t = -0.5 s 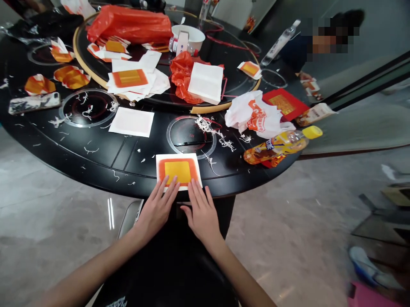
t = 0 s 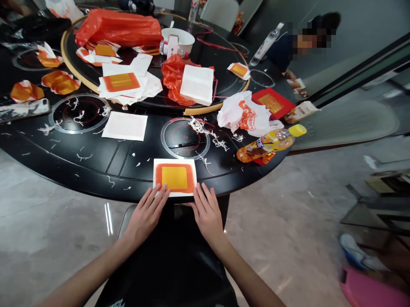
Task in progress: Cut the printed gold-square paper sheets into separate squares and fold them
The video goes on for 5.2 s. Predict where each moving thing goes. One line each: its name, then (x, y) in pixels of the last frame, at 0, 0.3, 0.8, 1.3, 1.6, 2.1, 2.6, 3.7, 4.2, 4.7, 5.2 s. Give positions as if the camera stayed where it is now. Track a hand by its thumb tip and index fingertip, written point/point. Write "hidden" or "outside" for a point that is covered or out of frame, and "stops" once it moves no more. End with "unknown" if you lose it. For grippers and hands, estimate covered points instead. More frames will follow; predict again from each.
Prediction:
folded gold-square printed paper: (174, 177) (176, 189) (166, 185) (169, 184) (169, 183) (170, 183) (163, 182) (161, 183) stops
slim black craft knife: (182, 146) (182, 146) (182, 146) (199, 132) (213, 164) (203, 171) (202, 171) (199, 171) (198, 170) (196, 173) (195, 173)
left hand: (157, 205)/(170, 191) (162, 204)/(175, 200) (161, 162)/(166, 167) (178, 168)/(177, 164) (177, 168)/(177, 166) (178, 168)/(178, 166) (187, 183)/(191, 167) (192, 204)/(189, 175) (188, 201)/(188, 176) (180, 191)/(186, 176) (178, 195)/(186, 181)
right hand: (191, 202)/(194, 190) (200, 203)/(191, 203) (189, 146)/(187, 143) (203, 134)/(199, 133) (220, 163)/(214, 163) (210, 170)/(204, 170) (207, 169)/(202, 170) (207, 170)/(200, 170) (202, 170)/(197, 170) (197, 175)/(193, 175) (197, 171)/(193, 175)

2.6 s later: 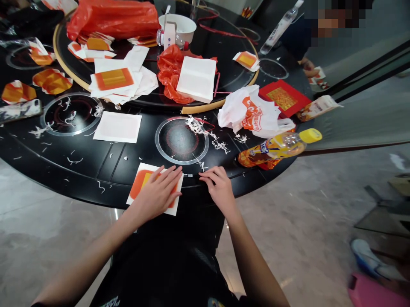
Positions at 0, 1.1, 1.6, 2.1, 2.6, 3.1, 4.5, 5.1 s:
slim black craft knife: (197, 177) (193, 177) (192, 176) (190, 180) (188, 179) (183, 175) (176, 170) (172, 168)
left hand: (179, 191)/(185, 173) (183, 213)/(182, 181) (180, 209)/(181, 182) (172, 198)/(179, 182) (170, 202)/(179, 186) (170, 202)/(180, 185) (163, 198)/(169, 178) (159, 193)/(163, 171)
right hand: (203, 175)/(197, 175) (202, 176)/(194, 176) (197, 176)/(191, 175) (191, 181)/(187, 181) (192, 177)/(187, 180) (186, 171)/(181, 175) (180, 169)/(174, 172) (175, 166)/(169, 169)

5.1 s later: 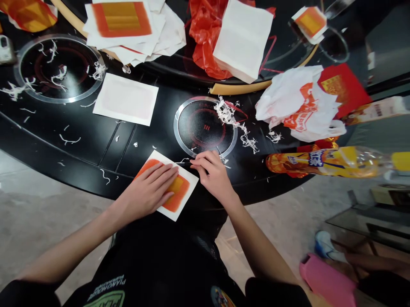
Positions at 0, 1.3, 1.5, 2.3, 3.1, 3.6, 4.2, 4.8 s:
folded gold-square printed paper: (165, 184) (168, 184) (168, 184) (171, 190) (172, 203) (164, 209) (122, 181) (162, 191)
slim black craft knife: (192, 164) (181, 158) (175, 154) (186, 141) (213, 144) stops
trimmed white paper strip: hidden hidden hidden hidden hidden hidden (189, 193) (204, 198)
left hand: (174, 192)/(182, 168) (169, 192)/(174, 169) (170, 192)/(175, 169) (171, 199)/(179, 177) (159, 208)/(177, 190) (146, 217)/(167, 200) (132, 197)/(130, 176) (163, 190)/(164, 177)
right hand: (195, 162)/(187, 165) (184, 153)/(178, 158) (178, 149)/(172, 155) (189, 140)/(185, 141) (174, 174)/(168, 153) (155, 195)/(147, 172) (203, 198)/(187, 172) (192, 221)/(194, 197)

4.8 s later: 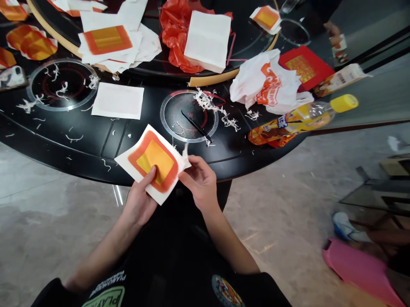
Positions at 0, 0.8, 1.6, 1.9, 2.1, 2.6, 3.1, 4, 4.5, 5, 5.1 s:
folded gold-square printed paper: (154, 162) (166, 156) (160, 154) (160, 154) (160, 154) (159, 154) (158, 152) (159, 152) stops
trimmed white paper strip: (185, 157) (200, 149) (190, 151) (190, 150) (190, 150) (188, 150) (188, 151) hidden hidden hidden hidden
left hand: (156, 165)/(157, 157) (165, 168)/(146, 147) (179, 169)/(178, 157) (178, 170)/(177, 158) (178, 170)/(177, 158) (185, 170)/(180, 161) (182, 163)/(177, 162) (182, 165)/(173, 160) (170, 168)/(184, 158) (186, 165)/(179, 154) (187, 164)/(181, 154)
right hand: (176, 173)/(179, 161) (186, 157)/(198, 148) (186, 158)/(191, 151) (187, 158)/(192, 151) (188, 158)/(190, 151) (190, 155)/(190, 151) (184, 155)/(191, 147) (186, 152)/(190, 152) (191, 156)/(190, 157) (192, 155)/(189, 153) (193, 154)/(190, 150)

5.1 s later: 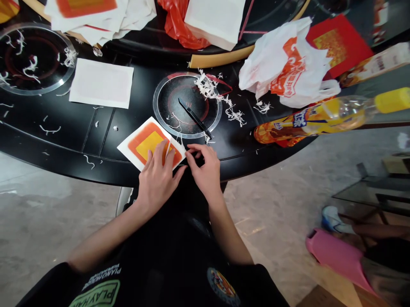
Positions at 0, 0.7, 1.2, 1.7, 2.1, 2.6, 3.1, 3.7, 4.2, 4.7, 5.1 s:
folded gold-square printed paper: (151, 146) (151, 146) (151, 146) (151, 147) (151, 146) (150, 146) (150, 147) (152, 147) (150, 148) (145, 172) (96, 91)
slim black craft knife: (195, 119) (195, 119) (195, 119) (195, 119) (195, 119) (195, 119) (195, 119) (195, 119) (188, 118) (204, 123) (204, 123)
paper sheet with plain white back: (101, 84) (101, 84) (101, 84) (101, 84) (101, 84) (101, 84) (101, 84) (101, 84) (101, 84) (101, 84) (97, 91)
trimmed white paper strip: hidden hidden hidden hidden hidden hidden (180, 143) (199, 140) (209, 135) (218, 131) (218, 131)
left hand: (181, 163)/(174, 151) (176, 160)/(177, 159) (170, 159)/(172, 160) (177, 167)/(178, 150) (176, 167)/(183, 152) (177, 169)/(183, 151) (178, 168)/(184, 154) (178, 168)/(183, 153) (184, 178)/(181, 156) (139, 193)/(159, 189) (56, 58)/(64, 61)
right hand: (188, 152)/(185, 147) (187, 151)/(188, 143) (186, 148)/(186, 142) (187, 146)/(186, 138) (194, 141)/(186, 142) (182, 171)/(181, 145) (182, 162)/(178, 142) (191, 158)/(190, 136) (194, 150)/(199, 123) (165, 180)/(152, 167) (124, 66)/(141, 83)

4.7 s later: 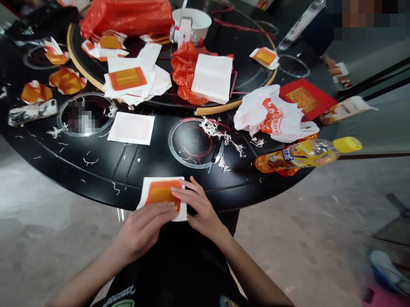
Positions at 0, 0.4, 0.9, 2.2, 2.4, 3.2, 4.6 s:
folded gold-square printed paper: (163, 197) (134, 136) (164, 131) (158, 129) (158, 129) (166, 129) (166, 129)
slim black craft knife: (216, 157) (216, 157) (216, 157) (216, 157) (216, 157) (207, 148) (212, 143)
paper sheet with plain white back: (131, 129) (127, 132) (123, 137) hidden hidden hidden hidden
left hand: (160, 216)/(177, 213) (114, 117)/(115, 117) (115, 149)/(119, 139) (149, 128)/(143, 121) (148, 128)/(142, 119) (210, 98)/(214, 90) (205, 94)/(212, 88)
right hand: (179, 205)/(170, 193) (155, 121)/(164, 129) (175, 122)/(181, 125) (172, 126)/(176, 122) (174, 123)/(181, 117) (218, 146)/(215, 145) (221, 147)/(219, 146)

